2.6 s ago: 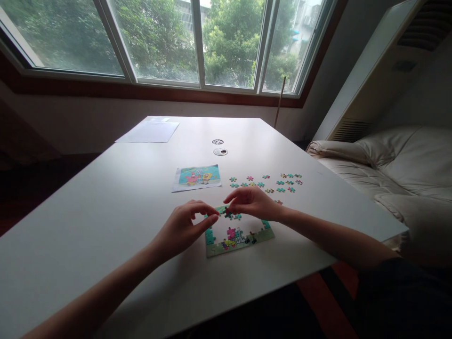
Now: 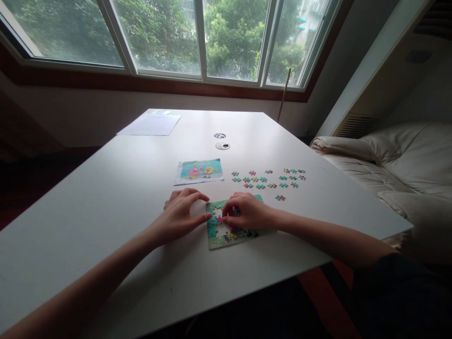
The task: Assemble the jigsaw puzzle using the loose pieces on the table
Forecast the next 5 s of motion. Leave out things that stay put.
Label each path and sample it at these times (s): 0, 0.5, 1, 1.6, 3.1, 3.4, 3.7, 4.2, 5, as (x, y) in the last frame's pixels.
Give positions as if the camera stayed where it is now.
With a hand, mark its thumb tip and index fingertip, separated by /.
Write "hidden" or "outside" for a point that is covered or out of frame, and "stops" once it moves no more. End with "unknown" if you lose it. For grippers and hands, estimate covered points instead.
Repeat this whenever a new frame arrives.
right hand: (223, 221)/(224, 220) (224, 221)/(224, 220) (226, 220)/(224, 222) (268, 217)/(259, 197) (266, 202)/(261, 193) (278, 171)/(275, 173) (273, 171)/(270, 172) (252, 187)/(251, 186) (248, 191)/(250, 188)

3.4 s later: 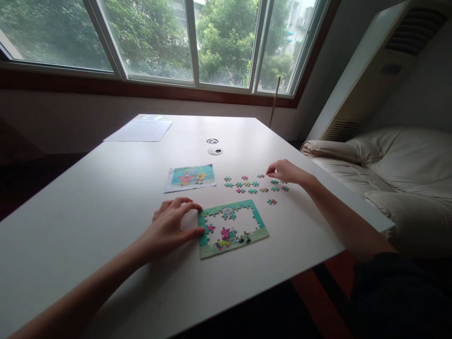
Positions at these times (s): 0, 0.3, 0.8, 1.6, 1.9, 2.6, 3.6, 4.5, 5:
teal jigsaw piece with pink tabs: (241, 190) (241, 190) (241, 190) (237, 194) (222, 212) (214, 215) (215, 216) (218, 216) (219, 217)
left hand: (204, 229)/(201, 211) (204, 228)/(201, 211) (204, 227)/(201, 212) (203, 222)/(201, 210) (214, 218)/(215, 221) (214, 212)/(213, 218) (213, 219)/(212, 221) (200, 217)/(201, 215) (201, 219)/(202, 216)
right hand: (269, 176)/(266, 178) (264, 176)/(262, 177) (244, 193)/(243, 191) (240, 197)/(242, 194) (224, 216)/(222, 212) (221, 221)/(217, 209) (224, 213)/(220, 212) (220, 217)/(221, 217) (222, 218)/(223, 218)

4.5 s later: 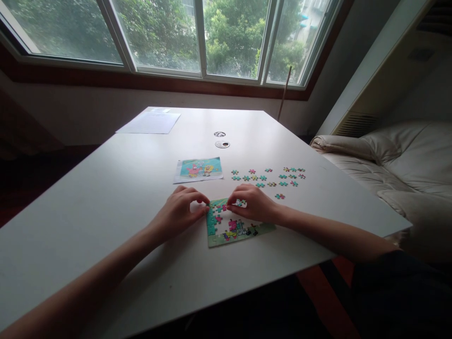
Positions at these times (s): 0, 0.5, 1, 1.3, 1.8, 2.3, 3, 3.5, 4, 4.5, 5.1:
teal jigsaw piece with pink tabs: (225, 207) (227, 208) (221, 209) (219, 210) (219, 207) (219, 214) (222, 227) (227, 215) (229, 211) (230, 207) (230, 207)
left hand: (208, 207)/(209, 205) (209, 209)/(209, 206) (209, 212)/(210, 211) (213, 214)/(213, 214) (217, 211)/(216, 214) (218, 207)/(216, 212) (209, 218)/(211, 201) (209, 220)/(212, 205) (212, 217)/(217, 213) (218, 219)/(229, 213) (218, 218)/(229, 210)
right hand: (227, 208)/(228, 208) (229, 209)/(231, 209) (227, 207)/(226, 207) (226, 208)/(225, 208) (226, 205)/(227, 205) (225, 218)/(223, 208) (226, 228)/(226, 222) (229, 218)/(230, 211) (230, 214)/(231, 208) (235, 204)/(233, 201) (236, 205)/(234, 204)

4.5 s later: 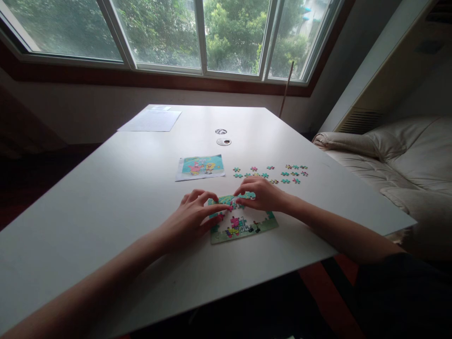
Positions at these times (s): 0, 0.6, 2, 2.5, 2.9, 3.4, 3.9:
teal jigsaw piece with pink tabs: (232, 205) (232, 205) (227, 216) stops
left hand: (220, 217)/(231, 210) (220, 216)/(231, 208) (212, 213)/(222, 216) (210, 216)/(227, 218) (210, 220)/(230, 222) (205, 214)/(223, 214) (209, 221)/(220, 218)
right hand: (236, 202)/(235, 199) (238, 203)/(236, 202) (230, 217)/(230, 213) (231, 215)/(230, 211) (238, 200)/(238, 201) (249, 199)/(248, 201) (265, 214)/(259, 202)

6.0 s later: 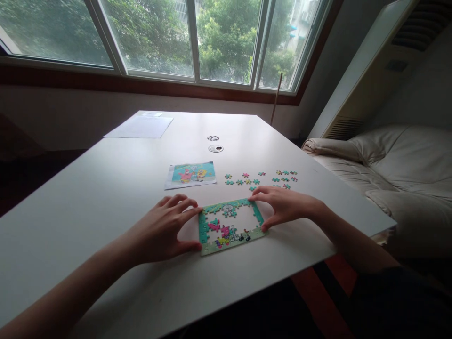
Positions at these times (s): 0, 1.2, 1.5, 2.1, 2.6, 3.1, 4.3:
multicolored jigsaw piece with dark markings: (294, 179) (294, 179) (295, 179) (250, 197) (225, 219) (221, 209) (223, 223)
left hand: (200, 244)/(204, 211) (194, 218)/(198, 212) (195, 219)/(199, 211) (211, 218)/(214, 220) (221, 218)/(220, 222) (217, 210)/(217, 214) (204, 227)/(222, 228)
right hand: (264, 231)/(248, 202) (300, 176)/(297, 175) (296, 182)/(294, 179) (253, 198)/(254, 195) (228, 218)/(228, 213) (229, 212)/(228, 210) (229, 223)/(229, 222)

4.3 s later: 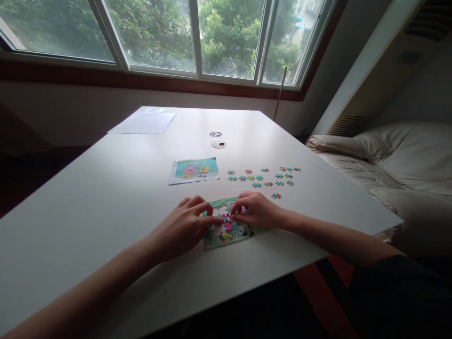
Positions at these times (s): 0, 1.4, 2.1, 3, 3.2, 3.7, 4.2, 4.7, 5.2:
multicolored jigsaw piece with dark markings: (227, 218) (225, 217) (224, 207) (222, 206) (222, 208) (228, 210) (227, 219) stops
left hand: (207, 222)/(225, 223) (224, 218)/(224, 213) (224, 209)/(221, 208) (221, 207)/(218, 209) (222, 208)/(217, 211) (211, 213)/(216, 214) (209, 221)/(224, 224) stops
right hand: (232, 218)/(232, 217) (229, 217)/(229, 217) (227, 213)/(229, 211) (229, 210)/(228, 205) (230, 211)/(228, 209) (236, 211)/(235, 212) (232, 218)/(233, 217) stops

